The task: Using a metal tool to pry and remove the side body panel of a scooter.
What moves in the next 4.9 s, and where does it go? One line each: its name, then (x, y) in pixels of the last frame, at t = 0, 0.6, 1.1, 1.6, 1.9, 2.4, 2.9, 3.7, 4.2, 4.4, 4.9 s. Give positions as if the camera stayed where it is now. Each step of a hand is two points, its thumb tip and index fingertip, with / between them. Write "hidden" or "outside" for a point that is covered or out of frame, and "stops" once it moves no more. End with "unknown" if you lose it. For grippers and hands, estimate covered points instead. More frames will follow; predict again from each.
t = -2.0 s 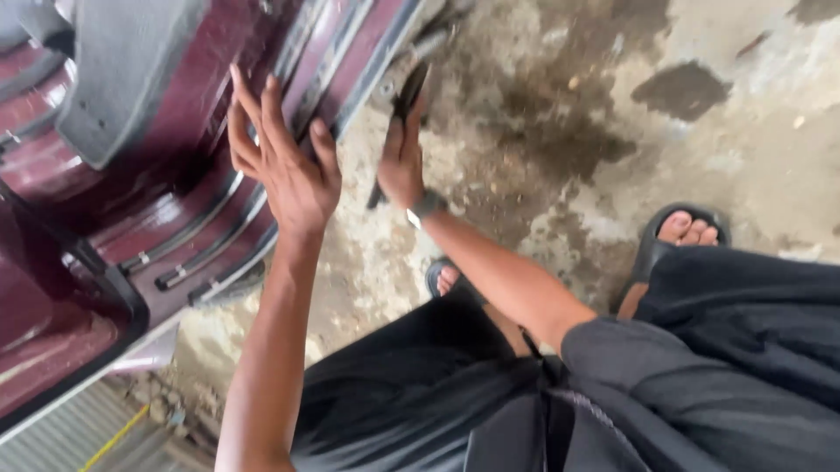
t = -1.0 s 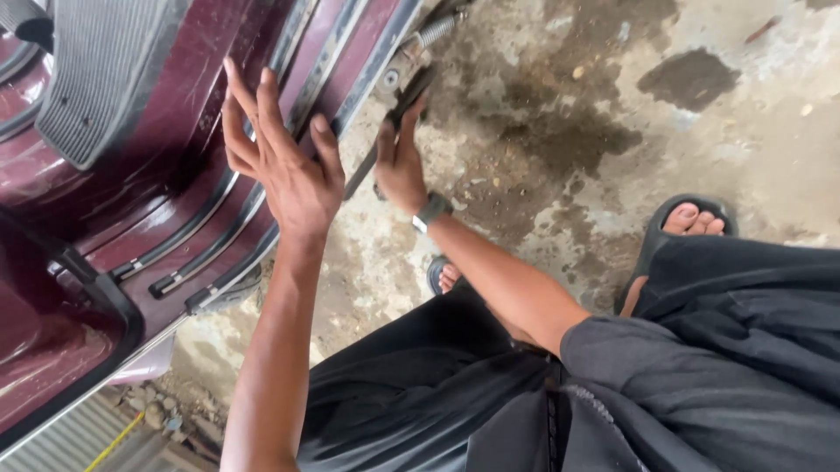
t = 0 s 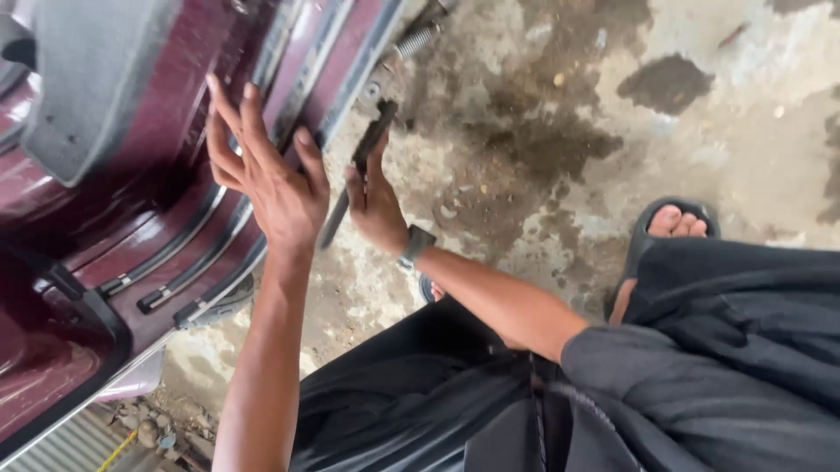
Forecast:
long black wire brush: (358, 173) (359, 165) (365, 155) (387, 129) (387, 140) (390, 165) (392, 174) (376, 166) (379, 161) (373, 169) (387, 160)
right hand: (349, 169)/(384, 126) (351, 165)/(390, 121) (356, 156)/(395, 115) (381, 124)/(418, 85) (378, 135)/(412, 97) (383, 156)/(412, 123) (389, 165)/(410, 135) (370, 163)/(406, 132) (372, 153)/(413, 125) (363, 164)/(402, 133) (378, 156)/(411, 119)

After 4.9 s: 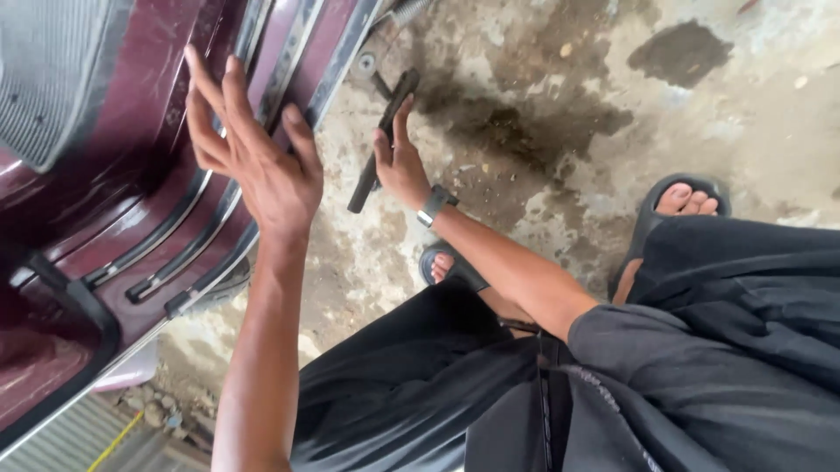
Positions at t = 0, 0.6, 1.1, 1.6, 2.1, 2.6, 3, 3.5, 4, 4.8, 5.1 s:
long black wire brush: (383, 140) (436, 117) (477, 114) stops
small dark steel wool ball: (369, 182) (369, 182) (370, 177) (395, 160) (396, 86) (391, 84) (388, 82) (394, 82) (403, 90) (398, 100) (394, 99)
left hand: (288, 105)/(231, 62) (365, 199)/(358, 181) (381, 187)/(364, 166) (403, 183)/(383, 147) (290, 123)/(235, 82) (296, 125)/(240, 80) (296, 124)/(234, 78) (301, 130)/(242, 76) (304, 127)/(245, 77) (310, 133)/(242, 78) (308, 132)/(240, 79)
right hand: (373, 136)/(408, 96) (439, 118)/(443, 82) (393, 169)/(391, 153) (397, 162)/(399, 144) (397, 101)/(400, 66) (390, 97)/(393, 76) (388, 96)/(391, 81) (390, 89)/(393, 90) (392, 81)/(395, 82) (389, 90)/(391, 96) (386, 83)/(390, 98)

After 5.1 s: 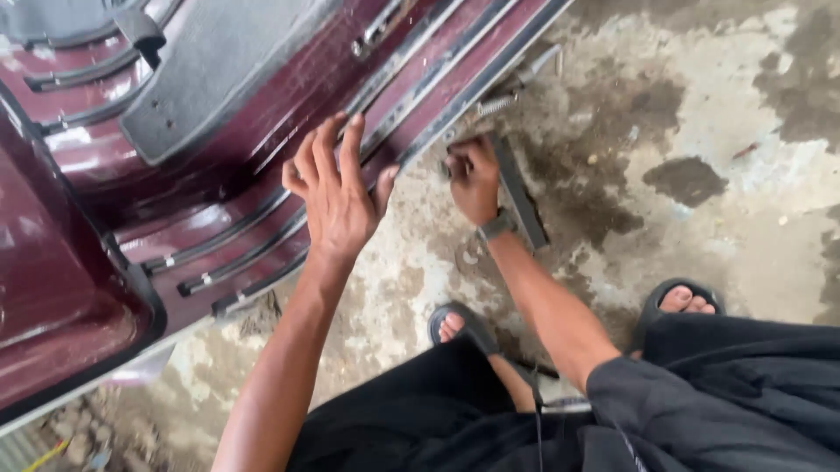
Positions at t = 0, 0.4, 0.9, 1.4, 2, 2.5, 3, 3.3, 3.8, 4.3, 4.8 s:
right hand: (451, 148)/(452, 161) (459, 141)/(459, 154) (452, 147)/(451, 164) (457, 136)/(453, 149) (461, 137)/(454, 148) (450, 148)/(449, 155) (453, 149)/(450, 147) (458, 143)/(459, 154) (451, 147)/(450, 152) (450, 169)/(450, 172) (445, 162)/(447, 161)

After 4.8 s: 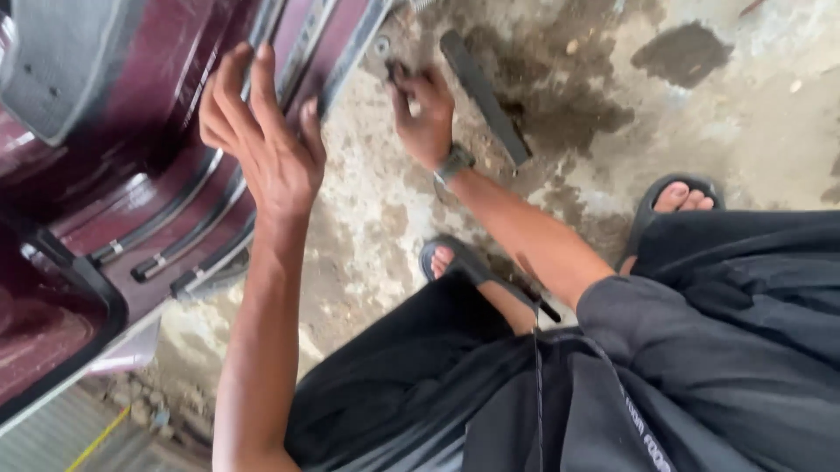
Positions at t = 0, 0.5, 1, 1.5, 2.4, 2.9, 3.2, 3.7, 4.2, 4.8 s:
small dark steel wool ball: (396, 72) (402, 70) (399, 80) (399, 73) (397, 86) (384, 81) (390, 87) (400, 161) (382, 111) hidden
left hand: (309, 105)/(265, 49) (311, 101)/(264, 52) (307, 107)/(264, 56) (307, 103)/(262, 49) (294, 101)/(259, 46) (296, 109)/(270, 63) (288, 107)/(260, 64) (381, 196)/(371, 178) (380, 121)/(380, 110) (407, 73)/(421, 60)
right hand: (392, 86)/(394, 85) (394, 74)/(394, 74) (393, 88)/(397, 93) (387, 79)/(392, 85) (393, 97)/(401, 99) (375, 81)/(393, 93) (382, 93)/(397, 95) (399, 167)/(399, 160) (416, 147)/(404, 120) (447, 156)/(456, 119)

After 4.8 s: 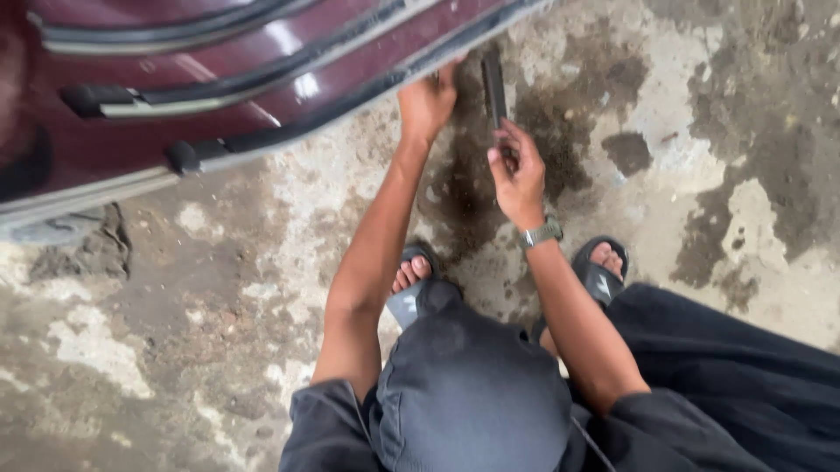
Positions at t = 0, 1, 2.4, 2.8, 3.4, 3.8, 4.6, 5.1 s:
left hand: (449, 64)/(460, 61) (452, 71)/(450, 77) (453, 57)/(451, 74) (429, 81)/(433, 86) (429, 90)/(431, 102) (454, 66)/(451, 72) (445, 59)/(448, 56) (447, 72)/(459, 77)
right hand: (492, 151)/(503, 121) (515, 151)/(527, 125) (527, 131)/(542, 98) (526, 139)/(542, 100) (526, 151)/(548, 105) (527, 146)/(544, 111) (532, 146)/(553, 112) (534, 154)/(556, 114)

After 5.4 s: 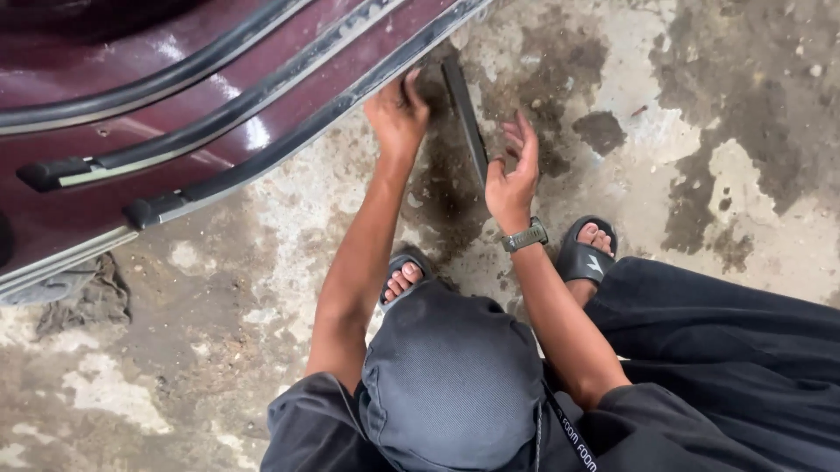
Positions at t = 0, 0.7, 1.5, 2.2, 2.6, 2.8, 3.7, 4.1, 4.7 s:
small dark steel wool ball: hidden (411, 85) (393, 99) (380, 108) (404, 92) (413, 89) (390, 103) (433, 114) (393, 173)
left hand: (408, 77)/(418, 79) (410, 98)/(406, 94) (358, 114)/(354, 105) (380, 103)/(385, 107) (407, 124)/(407, 124) (434, 139)/(426, 138) (346, 131)/(358, 134) (329, 127)/(383, 116) (333, 143)/(384, 142)
right hand: (500, 159)/(516, 122) (497, 167)/(509, 129) (492, 162)/(507, 128) (416, 83)/(419, 59) (416, 75)/(412, 75) (420, 84)/(426, 94) (386, 122)/(384, 110) (437, 126)/(432, 115) (413, 173)/(397, 130)

